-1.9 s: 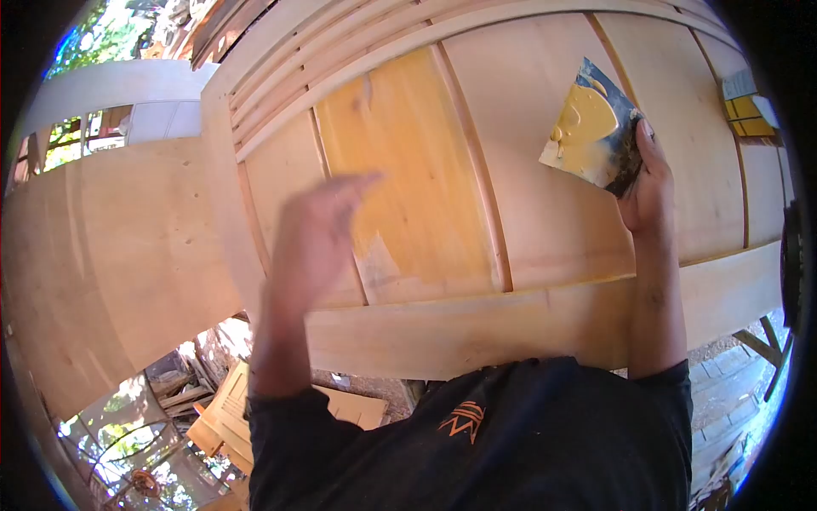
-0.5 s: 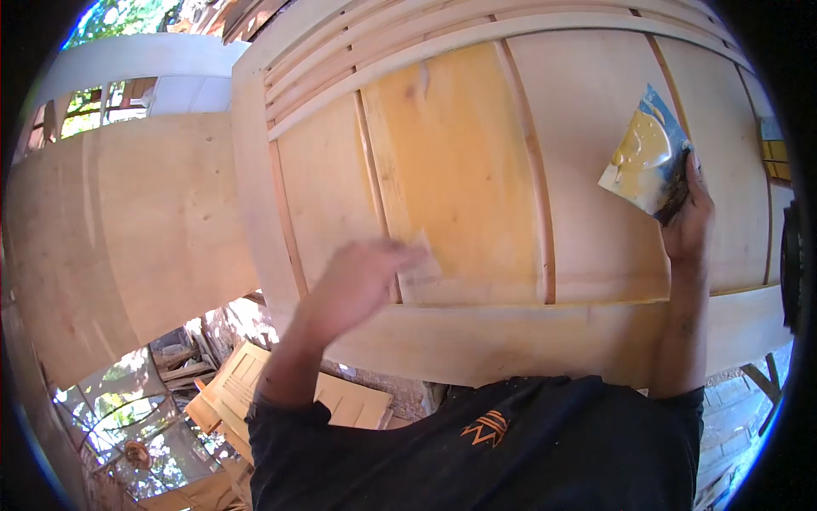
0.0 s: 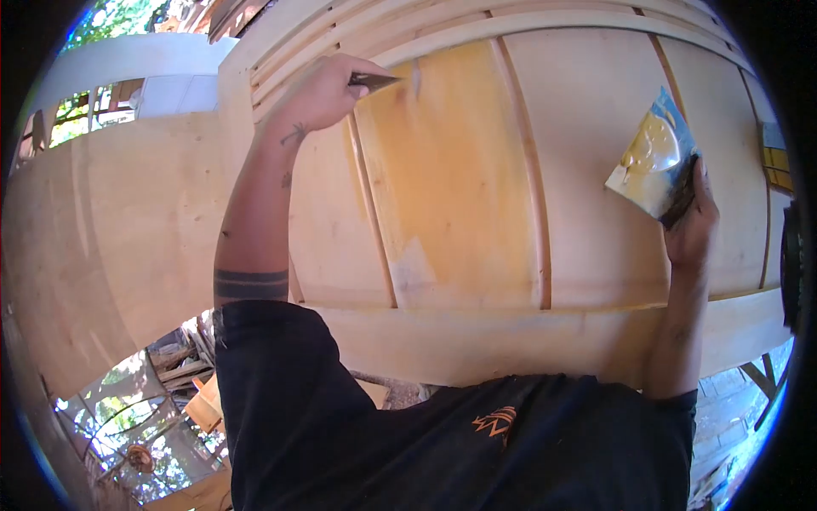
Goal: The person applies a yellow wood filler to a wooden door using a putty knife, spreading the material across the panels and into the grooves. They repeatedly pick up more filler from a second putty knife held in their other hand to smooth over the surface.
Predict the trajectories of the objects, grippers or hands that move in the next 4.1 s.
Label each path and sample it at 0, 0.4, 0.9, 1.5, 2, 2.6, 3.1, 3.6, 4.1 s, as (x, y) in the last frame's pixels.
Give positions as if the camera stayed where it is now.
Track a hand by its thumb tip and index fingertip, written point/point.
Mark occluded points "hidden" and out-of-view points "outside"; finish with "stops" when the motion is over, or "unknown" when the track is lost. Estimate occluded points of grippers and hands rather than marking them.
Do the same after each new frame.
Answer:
dark putty knife with smeared edge: (374, 82) (426, 288) (354, 288) (422, 327) (416, 296) (423, 315) (426, 292) (325, 167) (340, 300)
putty knife with blob of yellow filler: (656, 162) (657, 168) (613, 253) (616, 254) (615, 254) (616, 253) (619, 251) (617, 251) (612, 252)
left hand: (362, 92)/(386, 78) (404, 298)/(430, 281) (351, 295)/(354, 269) (421, 350)/(442, 317) (395, 310)/(421, 286) (418, 327)/(442, 301) (396, 299)/(426, 276) (303, 184)/(333, 163) (343, 315)/(355, 290)
right hand: (700, 164)/(672, 140) (703, 170)/(676, 146) (675, 252)/(643, 221) (663, 252)/(637, 230) stops

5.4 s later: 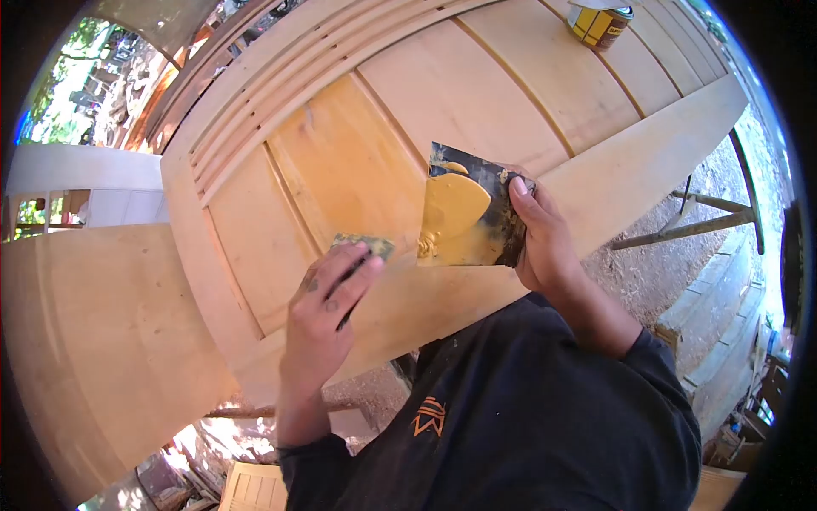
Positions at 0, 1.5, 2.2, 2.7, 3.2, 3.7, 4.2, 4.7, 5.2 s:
dark putty knife with smeared edge: (359, 262) (407, 195) (374, 212) (307, 255) (313, 248) (354, 201) (347, 218) (333, 243) (309, 266)
putty knife with blob of yellow filler: (468, 211) (564, 196) (579, 197) (589, 197) (585, 197) (587, 197) (589, 199) (589, 196) (597, 196)
left hand: (360, 291)/(382, 261) (407, 227)/(425, 219) (370, 251)/(389, 242) (310, 287)/(328, 278) (319, 280)/(338, 268) (368, 257)/(364, 260) (349, 259)/(357, 253) (333, 279)/(348, 271) (313, 298)/(325, 290)
right hand: (517, 176)/(484, 172) (597, 185)/(576, 175) unknown

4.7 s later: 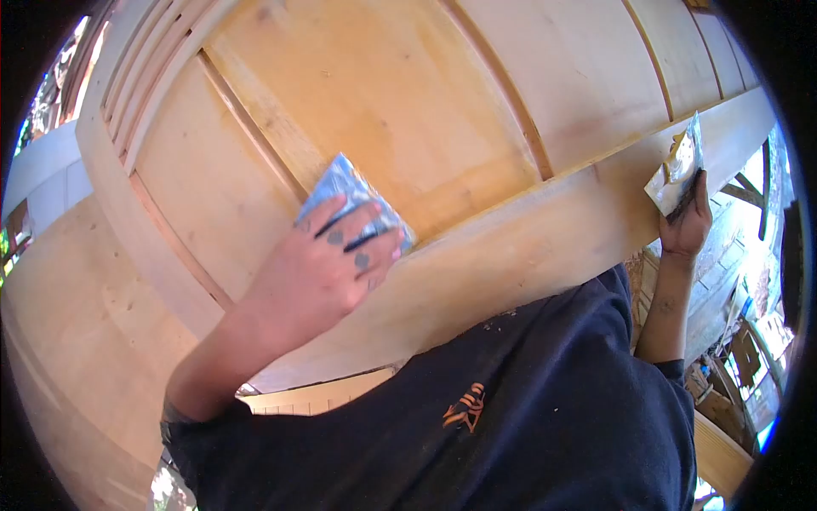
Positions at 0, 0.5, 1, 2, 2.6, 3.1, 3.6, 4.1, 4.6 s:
dark putty knife with smeared edge: (352, 211) (310, 245) (316, 214) (303, 256) (326, 222) (368, 166) (606, 380) (502, 228) (317, 282)
putty knife with blob of yellow filler: (677, 169) (682, 170) (679, 169) (674, 166) (675, 168) (656, 167) (622, 165) (656, 217) (626, 197)
left hand: (366, 277)/(387, 256) (330, 297)/(345, 282) (314, 241)/(340, 205) (311, 270)/(339, 256) (348, 234)/(338, 233) (354, 195)/(417, 153) (559, 419)/(602, 444) (500, 268)/(555, 278) (277, 280)/(297, 271)
right hand: (702, 176)/(684, 151) (703, 177)/(688, 155) (704, 177)/(687, 156) (700, 174)/(685, 151) (699, 174)/(682, 150) (697, 177)/(673, 143) (690, 155)/(651, 124) (725, 203)/(688, 160) (679, 187)/(647, 157)

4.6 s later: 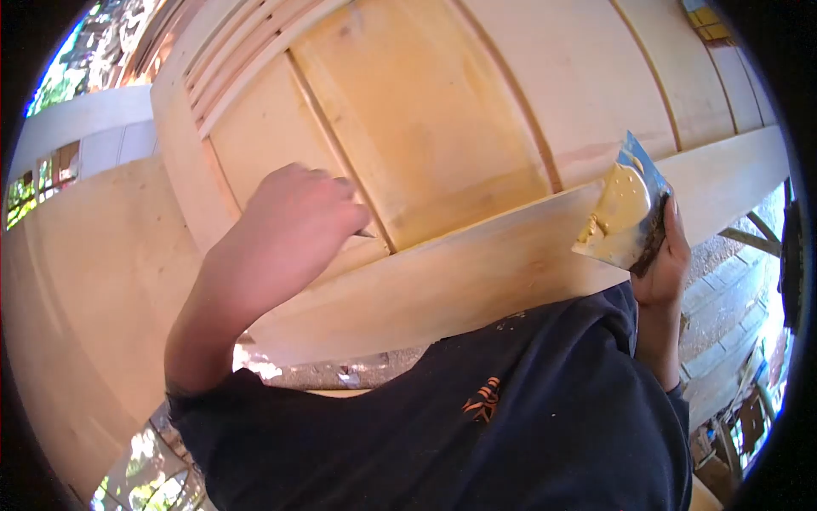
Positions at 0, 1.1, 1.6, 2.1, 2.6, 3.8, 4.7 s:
dark putty knife with smeared edge: (361, 230) hidden hidden (365, 175) (388, 170) (459, 249) (407, 169)
putty knife with blob of yellow filler: (625, 210) (638, 229) (637, 232) (636, 234) (652, 238) (627, 211) (657, 271)
left hand: (331, 221)/(347, 220) (399, 205)/(392, 206) (383, 213)/(376, 214) (407, 227)/(398, 227) (414, 231)/(412, 232) (438, 268)/(470, 233) (438, 234)/(465, 221)
right hand: (673, 199)/(645, 175) (680, 226)/(655, 201) (679, 232)/(654, 205) (678, 232)/(653, 206) (685, 240)/(662, 214) (677, 201)/(646, 174) (700, 271)/(680, 241)

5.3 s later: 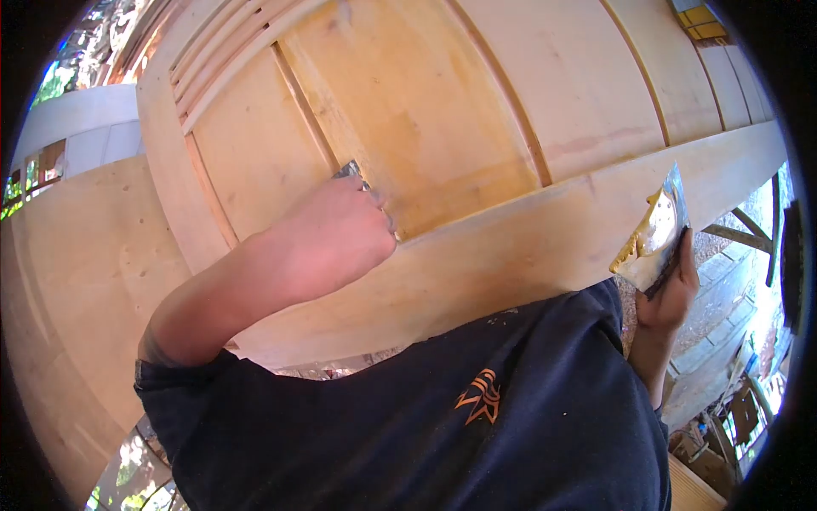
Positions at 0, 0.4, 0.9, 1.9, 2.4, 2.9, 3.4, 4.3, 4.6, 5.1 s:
dark putty knife with smeared edge: (359, 185) (354, 182) (460, 199) (424, 59) (502, 157) (513, 135) (580, 185) (479, 112) (507, 172) (501, 157)
putty knife with blob of yellow filler: (654, 235) (648, 216) (609, 191) (650, 224) (653, 211) (648, 206) (637, 197) (648, 193) stops
left hand: (361, 249)/(366, 243) (345, 219)/(374, 214) (439, 214)/(461, 171) (403, 78)/(435, 60) (497, 166)/(521, 157) (519, 177)/(535, 163) (575, 231)/(603, 214) (493, 159)/(516, 119) (524, 215)/(544, 181) (504, 207)/(525, 188)
right hand: (690, 238)/(668, 206) (685, 217)/(661, 186) (660, 183)/(629, 157) (692, 230)/(674, 203) (694, 217)/(676, 194) (688, 213)/(672, 188) (682, 199)/(664, 178) (686, 205)/(671, 183) (688, 207)/(672, 183) (688, 211)/(673, 186)

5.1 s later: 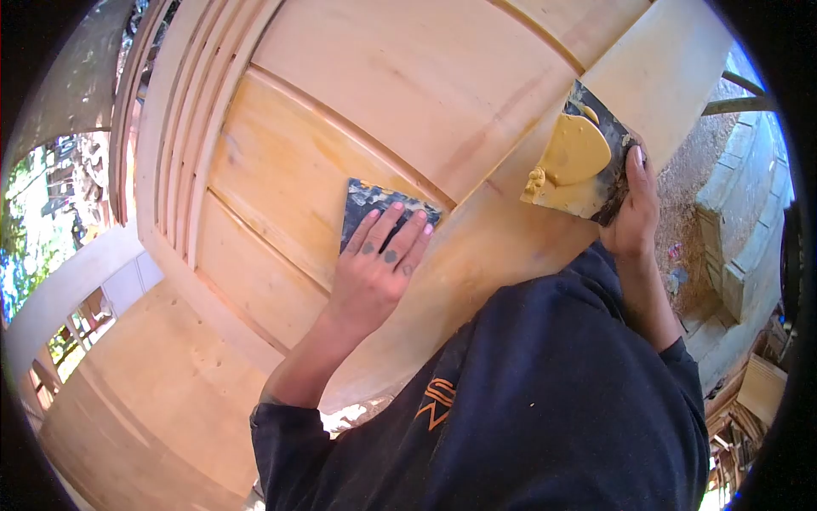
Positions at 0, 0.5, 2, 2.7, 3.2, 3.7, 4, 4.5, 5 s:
dark putty knife with smeared edge: (383, 217) (377, 212) (352, 188) (325, 267) (296, 306) (325, 253) (265, 298) (263, 315) (280, 319)
putty knife with blob of yellow filler: (580, 157) (580, 159) (581, 157) (593, 155) (601, 149) (611, 147) (613, 145) (563, 142) (623, 119)
left hand: (405, 259)/(420, 231) (397, 260)/(415, 234) (374, 232)/(394, 203) (344, 314)/(356, 296) (318, 340)/(328, 324) (347, 307)/(354, 292) (279, 325)/(284, 311) (258, 333)/(248, 313) (265, 337)/(257, 310)
right hand: (636, 147)/(606, 122) (635, 145)/(604, 122) (634, 146)/(605, 120) (638, 145)/(606, 122) (641, 146)/(618, 125) (647, 146)/(623, 122) (640, 139)/(623, 117) (581, 114)/(543, 102) (635, 100)/(600, 76)

